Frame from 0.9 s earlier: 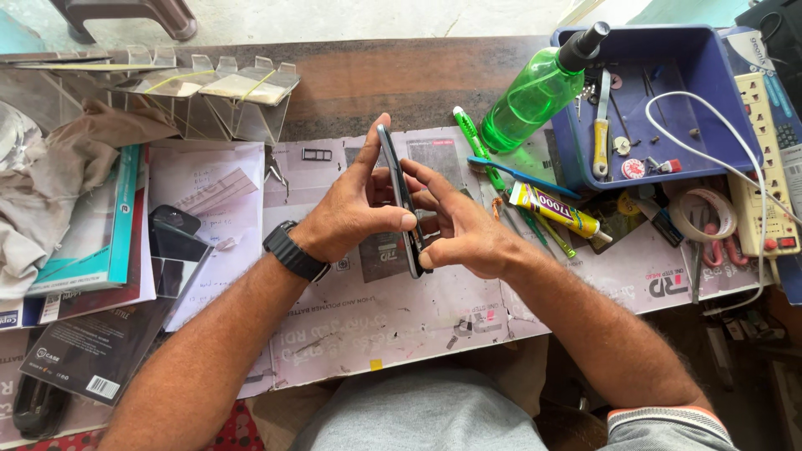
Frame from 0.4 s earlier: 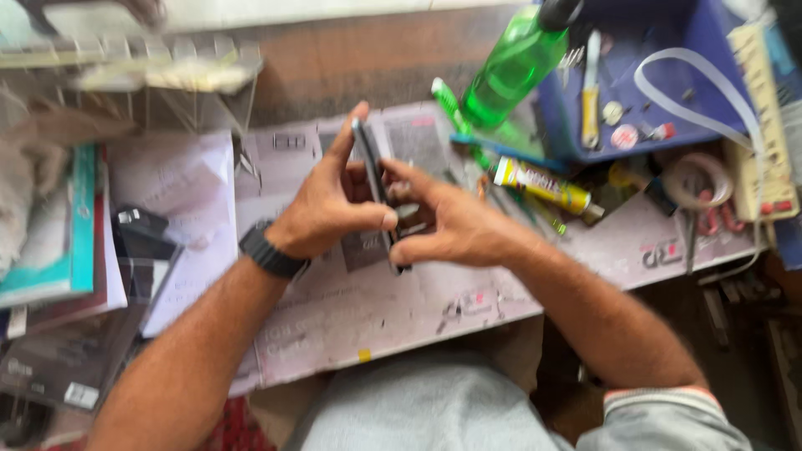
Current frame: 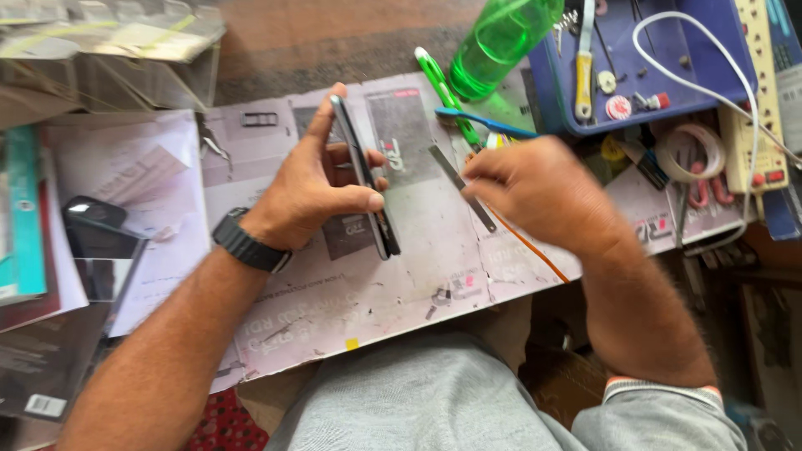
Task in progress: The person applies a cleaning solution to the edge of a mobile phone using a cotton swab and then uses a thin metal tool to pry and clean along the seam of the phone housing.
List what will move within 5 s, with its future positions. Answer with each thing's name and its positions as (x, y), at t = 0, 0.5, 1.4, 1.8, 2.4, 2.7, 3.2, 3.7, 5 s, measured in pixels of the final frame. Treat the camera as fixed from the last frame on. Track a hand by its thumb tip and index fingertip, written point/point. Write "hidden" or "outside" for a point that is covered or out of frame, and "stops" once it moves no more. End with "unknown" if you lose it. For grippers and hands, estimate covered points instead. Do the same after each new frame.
thin flat metal pry tool: (462, 187) (456, 179) (468, 168) (434, 106) (433, 99) (434, 100) (439, 102) (440, 103) (416, 86)
left hand: (374, 203)/(338, 86) (374, 202)/(334, 85) (373, 204)/(333, 84) (374, 196)/(316, 66) (373, 191)/(317, 67) (375, 193)/(317, 65) (386, 188)/(319, 68) (388, 188)/(318, 70) (382, 182)/(314, 73)
right hand: (464, 190)/(464, 173) (456, 201)/(458, 181) (463, 180)/(471, 177) (409, 116)/(428, 93) (397, 110)/(418, 90) (399, 112)/(420, 90) (402, 114)/(423, 93) (398, 114)/(419, 93) (386, 107)/(402, 85)

